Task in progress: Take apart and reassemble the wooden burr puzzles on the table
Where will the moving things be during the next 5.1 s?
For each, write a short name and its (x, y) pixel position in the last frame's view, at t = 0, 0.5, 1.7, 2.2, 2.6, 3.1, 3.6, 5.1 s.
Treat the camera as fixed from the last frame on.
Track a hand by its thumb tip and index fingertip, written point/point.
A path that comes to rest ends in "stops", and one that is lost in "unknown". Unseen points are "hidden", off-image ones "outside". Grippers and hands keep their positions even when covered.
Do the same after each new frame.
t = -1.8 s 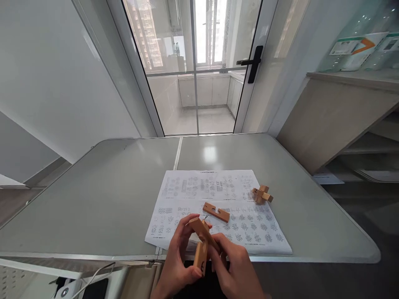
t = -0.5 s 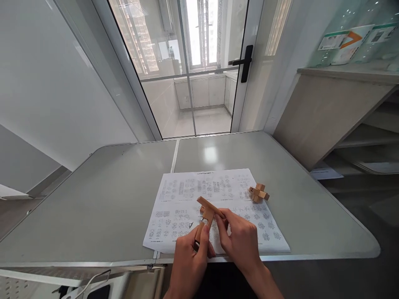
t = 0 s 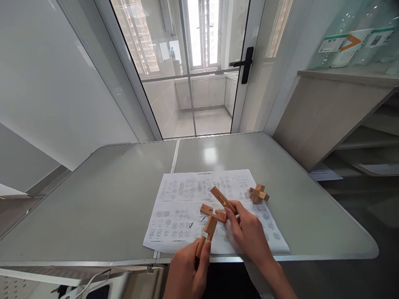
reddish wooden slat with closed slot: (224, 200) (224, 204) (219, 203) (218, 204) (221, 207) (207, 189) (187, 182) (176, 180)
reddish wooden slat with side notch: (206, 234) (210, 229) (216, 220) (216, 224) (215, 226) (203, 202) (184, 194) (173, 192)
reddish wooden slat with side notch: (213, 213) (213, 213) (217, 211) (217, 213) (219, 217) (206, 196) (186, 188) (174, 186)
left hand: (211, 241)/(206, 268) (213, 230)/(200, 251) (214, 215)/(207, 214) (215, 222)/(211, 216) (227, 226)/(225, 206) (211, 196)/(208, 186) (192, 187)/(191, 179) (199, 224)/(203, 230)
right hand: (229, 209)/(225, 211) (231, 207)/(228, 211) (231, 210)/(223, 204) (230, 211)/(224, 206) (232, 210)/(224, 208) (232, 209)/(228, 205) (231, 210)/(227, 208) (237, 206)/(251, 188)

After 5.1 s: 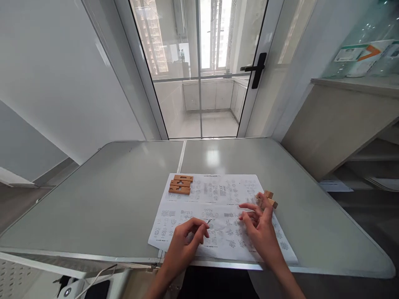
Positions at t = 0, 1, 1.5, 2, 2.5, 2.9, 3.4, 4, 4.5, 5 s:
pale wooden block with wide notch: (268, 199) (218, 214) (200, 229) (199, 225) (200, 232) (202, 234) (196, 240) (196, 240) (194, 237) (194, 236)
pale wooden block with two notches: (268, 199) (217, 214) (198, 229) (199, 226) (200, 232) (201, 234) (195, 238) (196, 235) stops
pale wooden block with thin neck: (268, 199) (217, 214) (198, 229) (199, 225) (200, 232) (201, 234) (196, 238) (197, 234) stops
left hand: (205, 225)/(208, 232) (202, 227)/(203, 220) (206, 246)/(201, 219) (199, 236)/(199, 212) (208, 248)/(202, 219) (208, 248)/(204, 223) (192, 237)/(207, 241) (190, 230)/(203, 220) (186, 228)/(200, 217) (186, 228)/(201, 220)
right hand: (244, 210)/(259, 193) (228, 211)/(228, 229) (213, 224)/(210, 235) (209, 229)/(206, 225) (210, 227)/(207, 225) (210, 229)/(209, 235) (203, 236)/(199, 236) (197, 256)/(191, 222) (195, 250)/(192, 220) (200, 244)/(196, 227)

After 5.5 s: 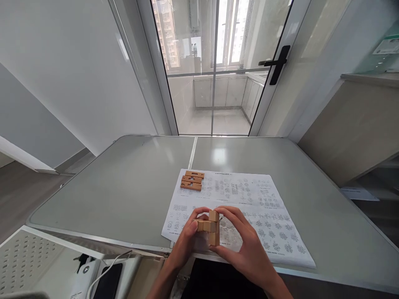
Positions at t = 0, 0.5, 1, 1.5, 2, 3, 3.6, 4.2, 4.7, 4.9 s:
pale wooden block with wide notch: (214, 228) (231, 216) (236, 220) (235, 216) stops
pale wooden block with two notches: (203, 226) (205, 222) (218, 227) (220, 229) (223, 233) (216, 232) (215, 229) (217, 232) (216, 224) (225, 221)
pale wooden block with thin neck: (208, 226) (209, 219) (220, 230) (222, 231) (224, 238) (224, 235) (224, 232) (226, 236) (243, 225) (256, 215)
left hand: (198, 220)/(211, 213) (201, 218)/(210, 207) (220, 246)/(215, 214) (223, 247)/(216, 215) (225, 249)/(219, 217) (217, 239)/(207, 221) (215, 236)/(207, 219) (218, 239)/(208, 222) (218, 236)/(210, 212) (225, 236)/(223, 210)
right hand: (214, 241)/(213, 211) (230, 227)/(235, 204) (237, 226)/(232, 213) (229, 227)/(227, 235) (230, 227)/(235, 246) (226, 221)/(233, 241) (224, 219)/(228, 237) (228, 224)/(240, 250) (249, 223)/(252, 240) (265, 219)/(260, 224)

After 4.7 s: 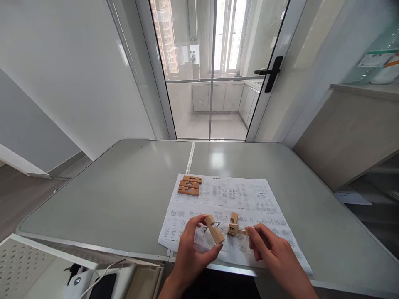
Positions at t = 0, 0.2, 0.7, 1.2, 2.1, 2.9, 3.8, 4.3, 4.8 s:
pale wooden block with wide notch: (233, 222) (233, 222) (233, 222) (235, 221) (224, 217) (184, 202) stops
pale wooden block with two notches: (214, 230) (224, 228) (224, 224) (228, 222) (218, 218) (181, 206) stops
pale wooden block with thin neck: (242, 231) (254, 221) (243, 232) (241, 228) (230, 217) (188, 199) stops
left hand: (216, 243)/(208, 218) (223, 243)/(222, 216) (226, 241)/(227, 218) (239, 242)/(237, 207) (233, 232)/(226, 209) (192, 204)/(178, 196) (185, 226)/(178, 210) (186, 228)/(185, 222) (186, 228)/(187, 228)
right hand: (248, 229)/(251, 247) (263, 225)/(258, 230) (246, 218)/(246, 230) (245, 217)/(242, 219) (247, 217)/(244, 217) (246, 221)/(243, 224) stops

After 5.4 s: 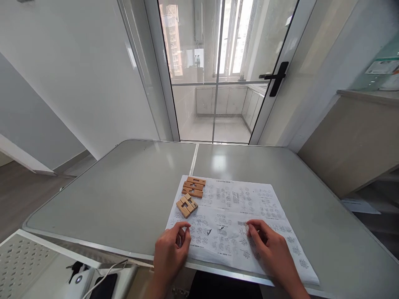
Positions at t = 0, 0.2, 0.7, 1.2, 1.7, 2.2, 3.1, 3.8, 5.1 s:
reddish wooden slat with closed slot: (196, 181) (196, 181) (197, 180) (196, 180) (217, 192) (229, 205) (222, 198) (214, 189) (216, 188)
reddish wooden slat with side notch: (192, 193) (192, 193) (193, 192) (193, 191) (216, 206) (231, 225) (233, 234) (223, 193) (227, 194)
reddish wooden slat with side notch: (194, 187) (194, 187) (195, 186) (195, 185) (217, 198) (232, 214) stops
left hand: (189, 229)/(191, 228) (187, 226)/(187, 224) (196, 190)/(201, 180) (194, 196)/(202, 178) (217, 212)/(223, 188) (229, 209)/(230, 201) (225, 196)/(227, 196) (217, 191)/(217, 185) (217, 196)/(218, 182)
right hand: (249, 226)/(247, 229) (249, 225)/(246, 229) (249, 225)/(245, 228) (249, 225)/(245, 226) (249, 224)/(245, 228) (245, 226)/(243, 225) (239, 237)/(237, 233) (228, 196)/(229, 197) (232, 194)/(234, 200)

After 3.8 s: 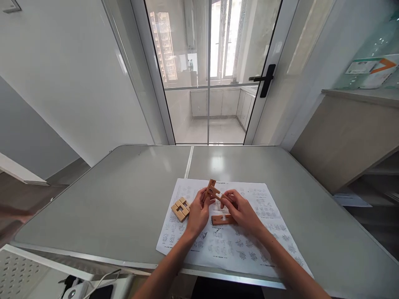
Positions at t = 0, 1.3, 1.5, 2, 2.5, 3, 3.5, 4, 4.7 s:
reddish wooden slat with closed slot: (209, 192) (211, 191) (211, 191) (212, 191) (212, 191) (213, 191) (215, 192) (224, 197) (220, 197)
left hand: (211, 194)/(211, 188) (212, 199)/(213, 185) (211, 199)/(213, 185) (211, 199)/(213, 184) (211, 200)/(214, 185) (213, 199)/(215, 184) (215, 202)/(216, 185) (223, 208)/(227, 191) (221, 204)/(225, 192)

